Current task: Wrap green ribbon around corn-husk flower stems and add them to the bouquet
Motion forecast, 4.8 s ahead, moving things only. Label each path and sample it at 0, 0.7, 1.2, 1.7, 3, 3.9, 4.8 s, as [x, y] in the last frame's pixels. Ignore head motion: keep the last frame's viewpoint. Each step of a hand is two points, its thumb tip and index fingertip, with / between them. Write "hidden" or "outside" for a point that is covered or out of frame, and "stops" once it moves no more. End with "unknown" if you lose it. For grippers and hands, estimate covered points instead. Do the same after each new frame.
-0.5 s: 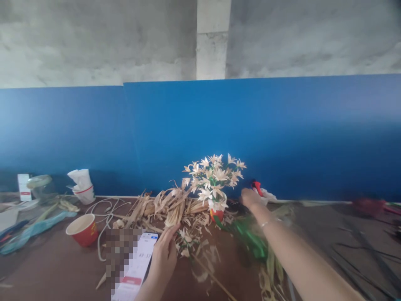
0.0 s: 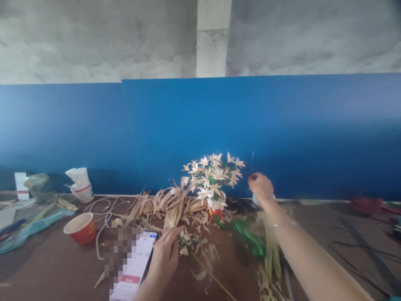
corn-husk flower with green stem: [185, 237] [185, 237] [185, 237] hidden [193, 226] [163, 224] [164, 223]
thin stem wire: [253, 163] hidden hidden hidden [198, 236] hidden hidden
left hand: [173, 241]/[184, 229] [172, 244]/[185, 229] [169, 239]/[179, 227] [175, 247]/[185, 233] [189, 242]/[193, 240] [172, 227]/[171, 227] [175, 228]/[172, 228]
right hand: [251, 178]/[251, 178] [217, 238]/[213, 240] [196, 245]/[194, 247] [214, 237]/[213, 239] [201, 239]/[199, 240] [207, 249]/[205, 263] [209, 248]/[208, 263]

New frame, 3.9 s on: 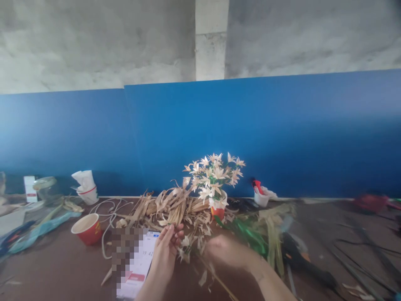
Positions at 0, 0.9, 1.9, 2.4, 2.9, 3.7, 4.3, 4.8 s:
corn-husk flower with green stem: [166, 223] [167, 223] [168, 219] [168, 219] [173, 223] [175, 221] [183, 223] [186, 225]
left hand: [175, 227]/[174, 227] [178, 228]/[175, 228] [180, 230]/[178, 226] [181, 230]/[178, 229] [183, 230]/[181, 230] [185, 233]/[181, 235] [192, 237]/[190, 240] [195, 238]/[193, 244]
right hand: [210, 249]/[208, 263] [211, 247]/[211, 262] [204, 249]/[200, 263] [200, 247]/[197, 258] [200, 244]/[197, 252] [196, 250]/[191, 257] [191, 219]/[193, 227] [193, 224]/[191, 225]

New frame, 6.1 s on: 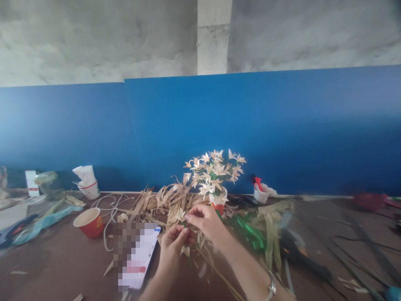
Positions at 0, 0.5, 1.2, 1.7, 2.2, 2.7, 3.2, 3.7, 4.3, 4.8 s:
corn-husk flower with green stem: [181, 217] [178, 216] [175, 217] [176, 216] [174, 218] [176, 219] [176, 217] [178, 217] [182, 213] [186, 209]
left hand: [189, 230]/[186, 234] [186, 228]/[185, 231] [184, 227]/[186, 224] [186, 227]/[188, 226] [182, 224]/[182, 226] [182, 224]/[182, 226] [182, 225]/[181, 227] [185, 226]/[184, 229] [187, 227]/[188, 230] [194, 226]/[193, 231]
right hand: [187, 217]/[189, 218] [190, 230]/[191, 229] [198, 241]/[194, 243] [195, 244]/[193, 245] [198, 243]/[194, 246] [200, 245]/[195, 249] [200, 246]/[195, 250] [200, 245]/[195, 248] [194, 239]/[191, 242] [199, 236]/[196, 237]

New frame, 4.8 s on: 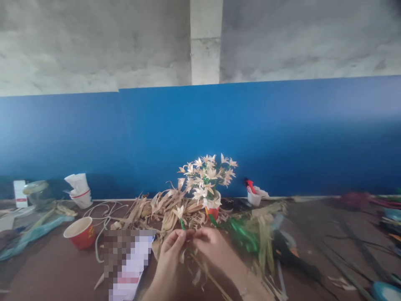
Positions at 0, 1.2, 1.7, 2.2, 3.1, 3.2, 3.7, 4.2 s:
corn-husk flower with green stem: [180, 214] [203, 220] [194, 223] [180, 214] [183, 214] [178, 210] [180, 209] [188, 213]
corn-husk flower sprig: hidden [182, 243] [182, 243] hidden hidden hidden [190, 244] [206, 217]
green ribbon strip: [244, 234] [235, 226] [201, 257] [197, 241] [211, 233] [214, 232] [195, 246] [206, 229]
left hand: [188, 232]/[188, 237] [200, 242]/[201, 243] [204, 239]/[204, 243] [192, 233]/[193, 235] [188, 229]/[190, 232] [185, 227]/[185, 230] [179, 226]/[183, 223] [188, 232]/[187, 236]
right hand: [193, 241]/[191, 243] [238, 219]/[235, 221] [215, 271]/[214, 273] [218, 255]/[219, 263] [210, 234]/[208, 235] [212, 233]/[209, 237] [195, 249]/[191, 251] [199, 227]/[197, 232]

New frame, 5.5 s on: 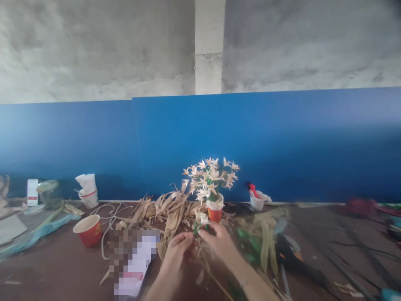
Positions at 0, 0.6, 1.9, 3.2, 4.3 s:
corn-husk flower with green stem: [197, 217] [183, 211] [198, 223] stops
green ribbon strip: [200, 230] [213, 238] [198, 231] [198, 231] [197, 235]
left hand: [195, 234]/[194, 241] [182, 228]/[181, 229] [194, 237]/[196, 238] [198, 236]/[197, 244] [195, 235]/[191, 242]
right hand: [201, 229]/[199, 231] [212, 240]/[209, 244] [200, 228]/[200, 230] [197, 235]/[201, 238] [196, 238]/[195, 237]

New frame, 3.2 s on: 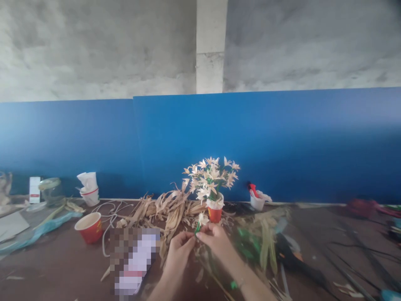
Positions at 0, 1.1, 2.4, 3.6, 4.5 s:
corn-husk flower sprig: [204, 220] [203, 220] [212, 239] [210, 250] [210, 251]
green ribbon strip: [198, 230] [197, 234] [219, 254] [223, 271] [224, 272]
black hot glue gun: [288, 251] [288, 251] [292, 254] [224, 244] [224, 245]
left hand: [198, 235]/[197, 242] [195, 234]/[191, 240] [202, 240]/[200, 250] [203, 239]/[204, 247] [204, 240]/[205, 248]
right hand: [197, 234]/[201, 236] [196, 237]/[195, 235] [287, 255]/[280, 241] [218, 249]/[220, 248] [220, 250]/[221, 250]

